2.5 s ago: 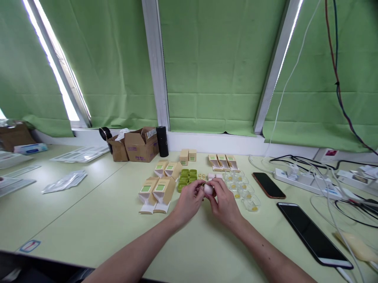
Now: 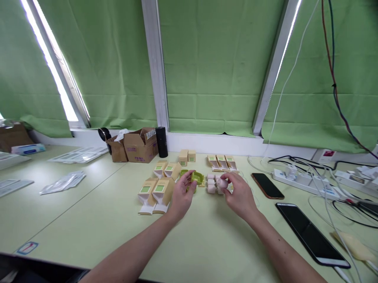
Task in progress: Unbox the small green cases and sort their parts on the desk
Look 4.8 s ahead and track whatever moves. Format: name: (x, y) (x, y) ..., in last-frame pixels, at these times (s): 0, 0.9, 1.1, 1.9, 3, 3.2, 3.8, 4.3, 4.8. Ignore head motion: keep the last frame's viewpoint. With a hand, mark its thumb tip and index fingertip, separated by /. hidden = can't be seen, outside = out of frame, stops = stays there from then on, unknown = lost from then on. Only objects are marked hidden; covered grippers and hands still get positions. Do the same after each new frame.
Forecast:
small pale pink case: (223, 183) (221, 196) (221, 196) (222, 196) hidden hidden hidden hidden hidden
green plastic lid: (198, 178) (198, 178) (198, 178) (199, 179) (210, 188) (209, 188) (212, 190) stops
small yellow ring pin: hidden hidden hidden hidden hidden (216, 191) (206, 187) stops
left hand: (197, 181)/(194, 172) (197, 181)/(194, 172) (197, 181)/(194, 172) (199, 183)/(196, 174) (212, 194)/(206, 190) (210, 191)/(206, 186) (205, 189)/(204, 184) (204, 191)/(206, 188) (204, 191)/(204, 191)
right hand: (225, 188)/(222, 180) (230, 200)/(224, 200) (228, 197)/(223, 199) (229, 195)/(221, 191) (211, 194)/(214, 182) (212, 194)/(214, 182) (210, 196)/(213, 184) stops

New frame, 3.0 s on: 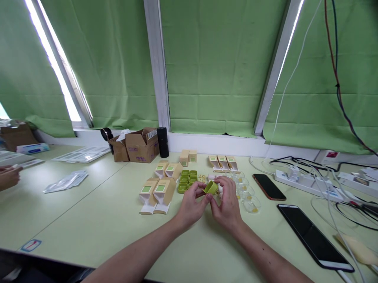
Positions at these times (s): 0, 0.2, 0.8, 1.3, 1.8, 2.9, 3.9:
small yellow ring pin: hidden (217, 192) (206, 188) (205, 189) (204, 189) (204, 191) hidden
left hand: (213, 194)/(207, 190) (210, 191)/(207, 187) (206, 189)/(205, 184) (205, 192)/(207, 188) (205, 191)/(205, 191) (205, 193)/(205, 193) (209, 195)/(208, 179)

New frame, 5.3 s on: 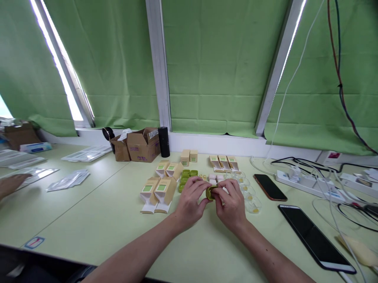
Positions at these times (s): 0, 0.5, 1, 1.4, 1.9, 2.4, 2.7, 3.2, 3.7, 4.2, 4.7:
green plastic lid: (210, 193) (210, 191) (210, 190) (209, 190) (209, 189) (195, 176) (194, 175) (193, 173) (194, 172) (196, 174) (198, 171)
left hand: (208, 196)/(213, 186) (206, 194)/(211, 184) (205, 193)/(209, 183) (205, 194)/(209, 183) (205, 193)/(209, 182) (193, 181)/(192, 171) (193, 180)/(191, 170) (193, 179)/(189, 168) (192, 174)/(190, 176) (193, 176)/(191, 182) (194, 176)/(195, 181)
right hand: (218, 192)/(212, 193) (217, 191)/(212, 194) (216, 191)/(212, 194) (216, 192)/(212, 194) (216, 191)/(211, 194) (214, 191)/(211, 195) (210, 191)/(208, 194) (208, 189)/(206, 190) (197, 221)/(198, 223) stops

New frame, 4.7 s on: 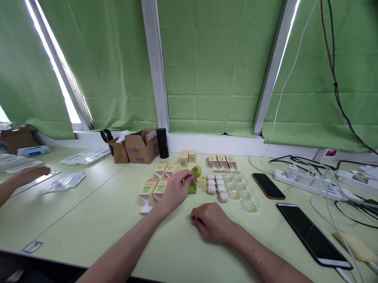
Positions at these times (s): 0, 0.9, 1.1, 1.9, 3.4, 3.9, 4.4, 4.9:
green plastic lid: (196, 171) (192, 197) stops
small tan carton with green label: (193, 157) (193, 157) (193, 157) (193, 157) (194, 158) (202, 155) (206, 199) (209, 210)
left hand: (193, 176)/(193, 181) (187, 202)/(188, 210) (189, 202)/(188, 210) (186, 195)/(187, 198) (192, 161)/(193, 153) (202, 157)/(202, 150) (204, 204)/(206, 191) (199, 205)/(203, 195)
right hand: (197, 222)/(195, 224) (197, 223)/(195, 225) (198, 224)/(195, 225) (198, 224)/(196, 225) (196, 224)/(195, 222) (197, 223)/(195, 223) (228, 183)/(226, 186) (219, 214)/(215, 201)

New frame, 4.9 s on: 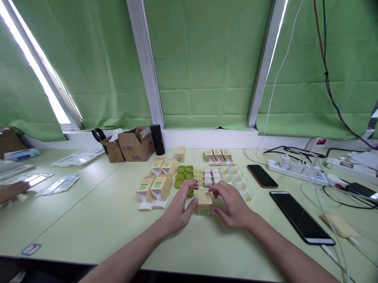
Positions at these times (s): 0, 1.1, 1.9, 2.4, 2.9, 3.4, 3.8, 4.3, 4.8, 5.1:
small tan carton with green label: (204, 203) (206, 202) (202, 181) (200, 182) (203, 185) (203, 183) (202, 184) (198, 182) stops
left hand: (195, 199)/(199, 189) (201, 209)/(201, 190) (200, 190)/(203, 180) (199, 190)/(203, 184) (197, 193)/(201, 181) (199, 193)/(201, 183) (198, 192)/(199, 174) (196, 191)/(196, 172) (196, 192)/(199, 174) (197, 192)/(202, 175)
right hand: (215, 206)/(211, 194) (223, 180)/(220, 174) (209, 188)/(209, 173) (208, 193)/(207, 176) (211, 188)/(211, 175) (224, 177)/(223, 170) (224, 182)/(214, 176) (215, 185)/(208, 180) (209, 185)/(207, 184) (207, 184)/(208, 188)

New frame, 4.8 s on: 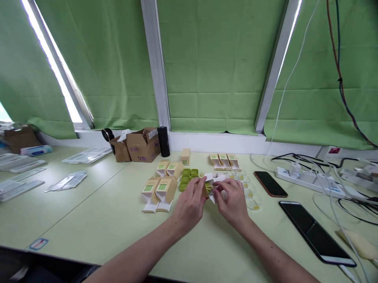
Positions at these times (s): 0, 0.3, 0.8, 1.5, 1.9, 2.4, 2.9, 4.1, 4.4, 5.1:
small tan carton with green label: (204, 188) (205, 186) (203, 186) (201, 184) (196, 179) (194, 177) (194, 177) (199, 183) (201, 183) (210, 177)
clear case with green lid: (209, 188) (210, 189) (214, 186) (217, 196) (215, 212) (215, 202) (213, 206) (211, 211) stops
left hand: (202, 195)/(205, 177) (203, 196)/(209, 179) (199, 192)/(204, 175) (196, 188)/(204, 174) (192, 185)/(198, 169) (193, 183)/(191, 165) (193, 178)/(189, 164) (193, 179)/(195, 172) (195, 179)/(195, 170) (205, 191)/(204, 173)
right hand: (215, 189)/(213, 188) (213, 188)/(215, 193) (221, 180)/(221, 183) (216, 185)/(223, 190) (222, 208)/(220, 209) (216, 193)/(217, 196) (214, 197)/(213, 200) (212, 195)/(210, 195) (211, 190)/(208, 184) (216, 182)/(212, 182)

